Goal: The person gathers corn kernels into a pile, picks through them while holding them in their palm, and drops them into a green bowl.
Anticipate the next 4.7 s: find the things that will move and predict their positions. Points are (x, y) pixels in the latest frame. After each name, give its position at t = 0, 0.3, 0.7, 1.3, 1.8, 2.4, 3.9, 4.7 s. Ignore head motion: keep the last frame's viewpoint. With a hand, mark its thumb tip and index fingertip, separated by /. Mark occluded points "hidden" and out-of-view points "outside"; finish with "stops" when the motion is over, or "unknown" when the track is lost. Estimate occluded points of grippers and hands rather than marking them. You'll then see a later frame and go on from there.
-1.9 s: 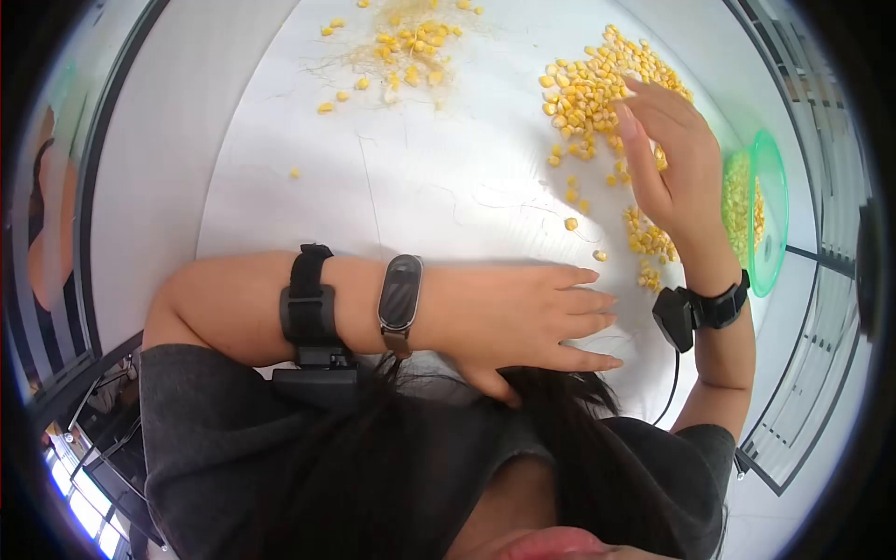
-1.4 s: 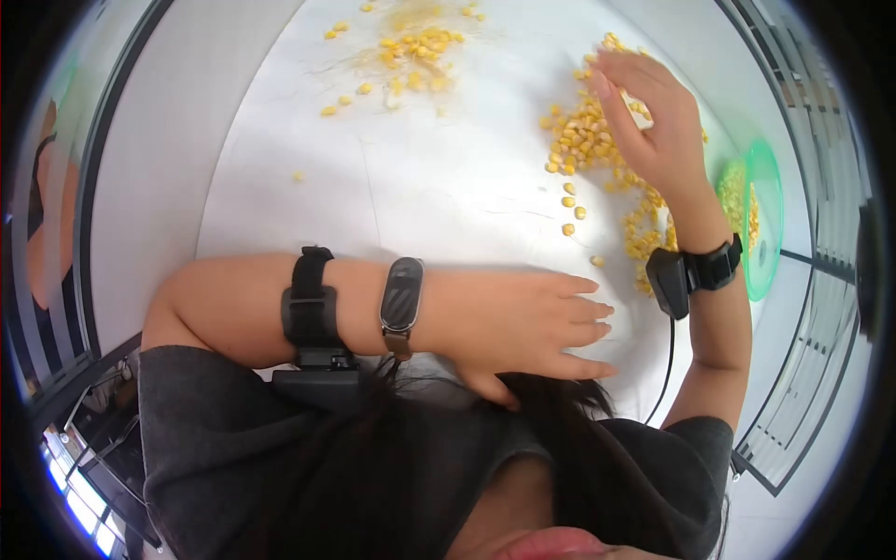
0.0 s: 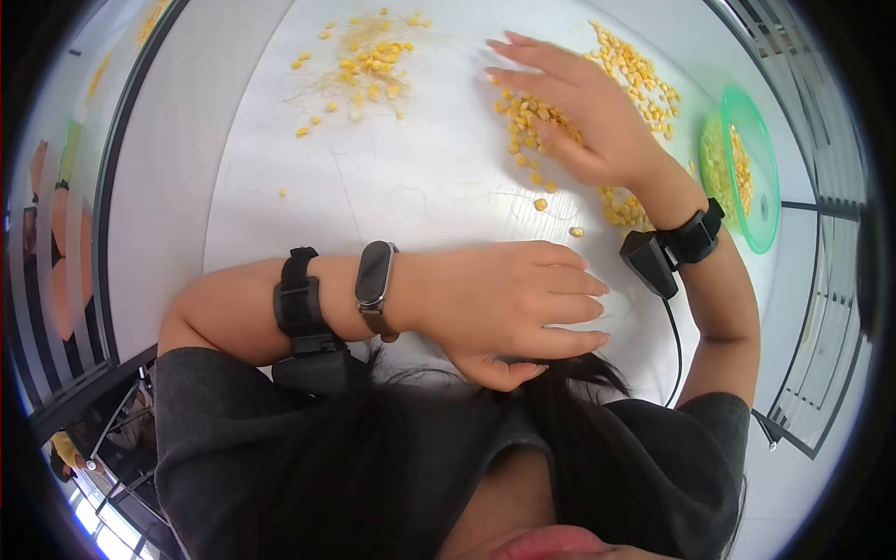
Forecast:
pile of yellow corn kernels: (595, 112) (583, 124) (583, 126) (584, 135) (594, 132) (593, 135) (602, 138) (608, 172)
left hand: (530, 361)/(597, 342) (534, 359)/(597, 340) (541, 350)/(606, 322) (550, 357)/(606, 309) (548, 361)/(602, 323) (548, 357)/(601, 320) (540, 341)/(591, 306) (546, 259)/(593, 169)
right hand: (549, 112)/(506, 76) (585, 129)/(577, 118) (604, 125)/(596, 75) (612, 44)/(600, 29) (660, 76)/(635, 67) (665, 86)/(654, 68) (600, 214)/(583, 180) (618, 133)/(605, 94)

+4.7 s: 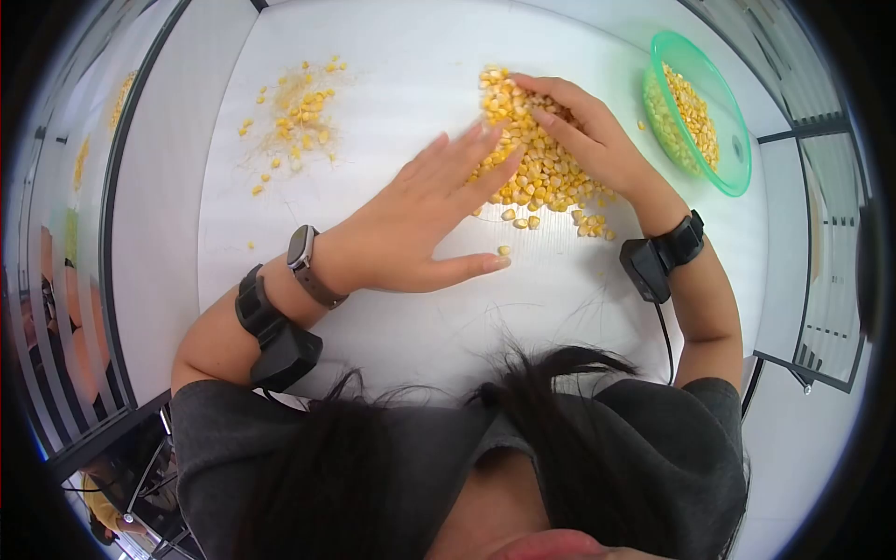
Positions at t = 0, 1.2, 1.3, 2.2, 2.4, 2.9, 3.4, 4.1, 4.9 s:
pile of yellow corn kernels: (539, 157) (488, 192) (484, 186) (527, 184) (564, 159) stops
handful of corn kernels: hidden hidden (518, 199) (617, 171) (610, 193) (603, 225) (604, 236) (595, 253) (586, 243)
left hand: (492, 256)/(515, 158) (450, 190)/(464, 91) (443, 183)/(463, 88) (493, 210)/(516, 146) (487, 206)/(512, 148) (589, 256)/(627, 173) (605, 320)/(618, 263) (583, 261)/(606, 214) (552, 180)/(565, 156)
right hand: (541, 116)/(521, 82) (500, 226)/(508, 171) (496, 212)/(508, 172) (615, 128)/(613, 130) (619, 146)/(601, 130) (621, 181)/(578, 146) (620, 192)/(568, 159) (616, 204)/(582, 177) (604, 201)/(561, 179)

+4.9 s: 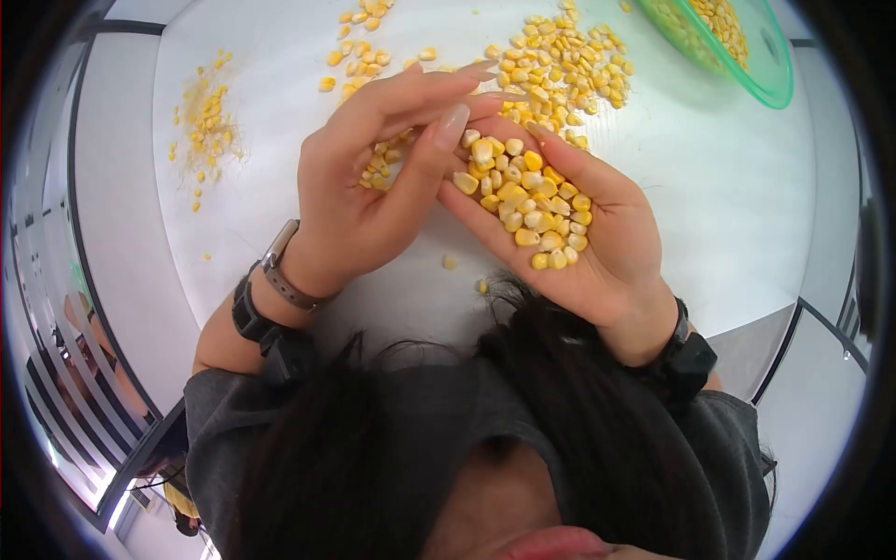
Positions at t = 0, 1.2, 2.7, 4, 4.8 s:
handful of corn kernels: (529, 199) (526, 213) (507, 228) (536, 199) (530, 204)
left hand: (446, 121)/(464, 79) (471, 178)/(503, 93) (361, 283)/(494, 124) (481, 229)/(479, 192) (499, 294)/(503, 204)
right hand: (554, 130)/(478, 110) (557, 136)/(482, 115) (525, 156)/(452, 148) (582, 129)/(496, 109) (563, 141)/(479, 123)

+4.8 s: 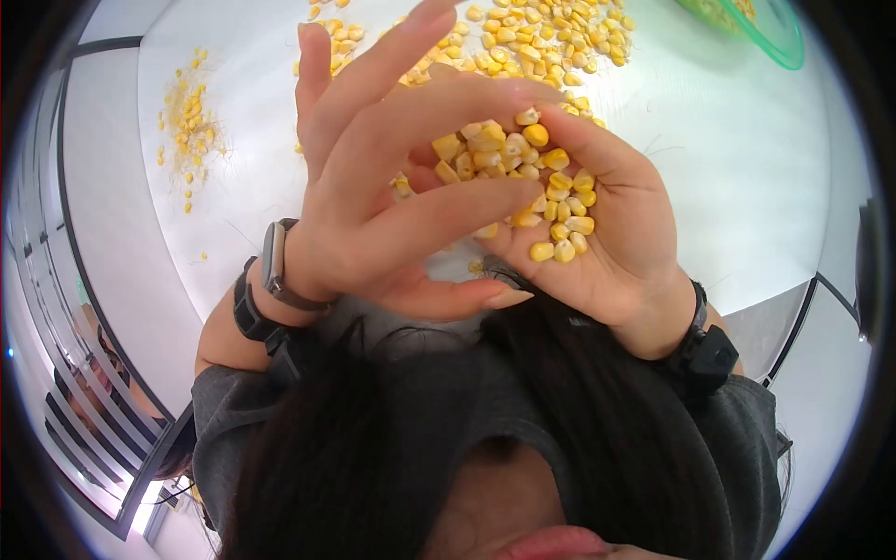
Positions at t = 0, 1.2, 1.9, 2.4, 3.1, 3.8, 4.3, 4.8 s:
pile of yellow corn kernels: (497, 53) (497, 53) (497, 53) (497, 53) (497, 53) (497, 53) (497, 53) (442, 88)
handful of corn kernels: (525, 175) (522, 203) (541, 202) (536, 192) hidden hidden hidden hidden
left hand: (496, 278)/(495, 177) (498, 225)/(495, 115) (524, 273)/(530, 244) (456, 364)/(429, 222) (455, 348)/(502, 202) (473, 327)/(519, 219) (473, 324)/(515, 217) (234, 75)/outside
right hand: (557, 101)/(462, 89) (538, 108)/(440, 96) (549, 116)/(449, 98) (545, 113)/(468, 113) unknown

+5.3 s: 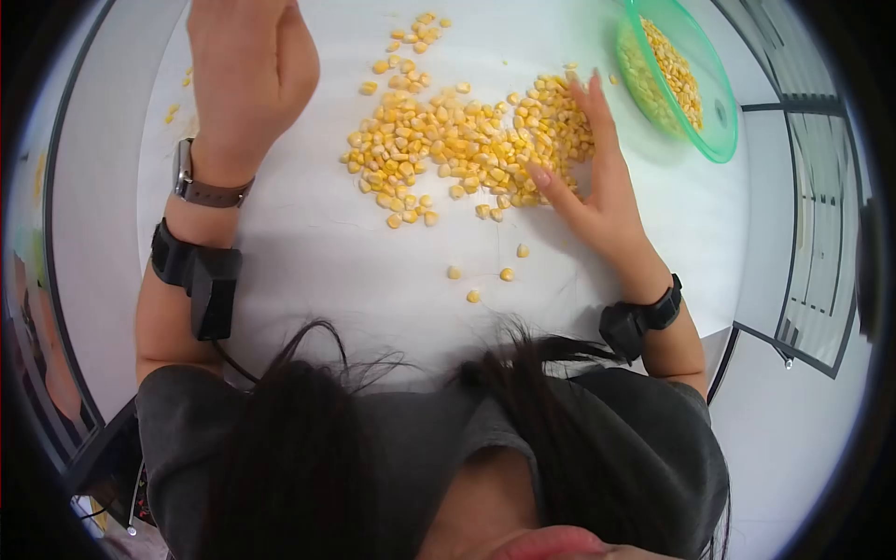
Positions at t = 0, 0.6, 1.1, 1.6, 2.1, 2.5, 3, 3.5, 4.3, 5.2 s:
pile of yellow corn kernels: (469, 140) (465, 133) (459, 129) (470, 138) (487, 170) (494, 169) (497, 169) (508, 174) (526, 181) (564, 155)
handful of corn kernels: hidden hidden hidden hidden hidden hidden hidden (560, 146) (619, 133) (589, 264)
left hand: outside (324, 31)/(408, 10) (389, 54)/outside (433, 126)/(442, 15) (454, 128)/(470, 16) (444, 91)/(462, 26) (435, 178)/(440, 74) (474, 227)/(503, 127) (461, 168)/(477, 77) (491, 262)/(545, 248)
right hand: (535, 171)/(597, 81) (527, 99)/(538, 33) (502, 39)/(505, 4) (556, 149)/(547, 91) (529, 194)/(545, 96) (563, 140)/(571, 90) (514, 222)/(538, 115) (532, 158)/(561, 114) (598, 107)/(591, 121) (586, 202)/(594, 234)

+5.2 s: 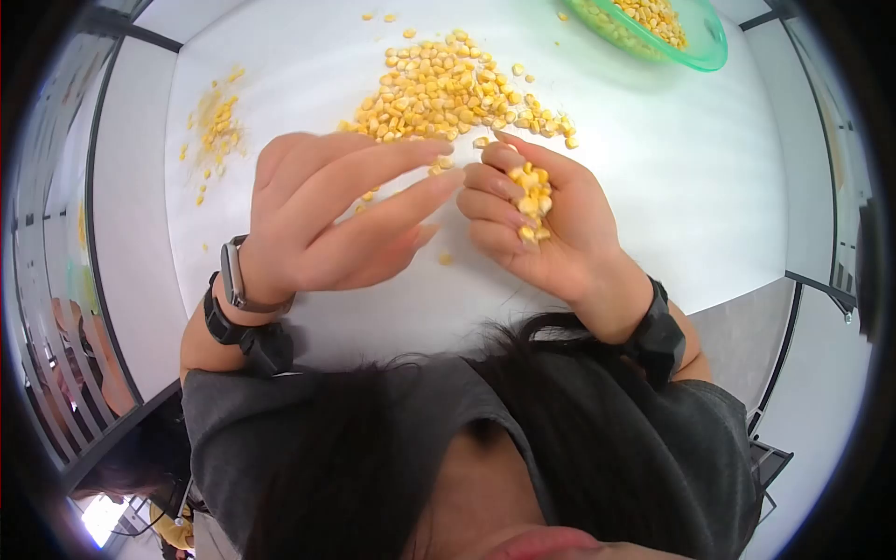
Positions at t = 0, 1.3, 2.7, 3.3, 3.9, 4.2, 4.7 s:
handful of corn kernels: (531, 200) (504, 224) (497, 216) stops
left hand: (403, 213)/(432, 184) (470, 315)/(509, 251) (409, 272)/(425, 159) (432, 296)/(460, 180) (431, 307)/(466, 198) (428, 303)/(455, 196) (434, 314)/(464, 210)
right hand: (514, 136)/(521, 165) (500, 150)/(428, 152) (506, 149)/(429, 153) (506, 148)/(432, 152) (507, 148)/(434, 152) (512, 146)/(439, 149) (514, 155)/(447, 149)

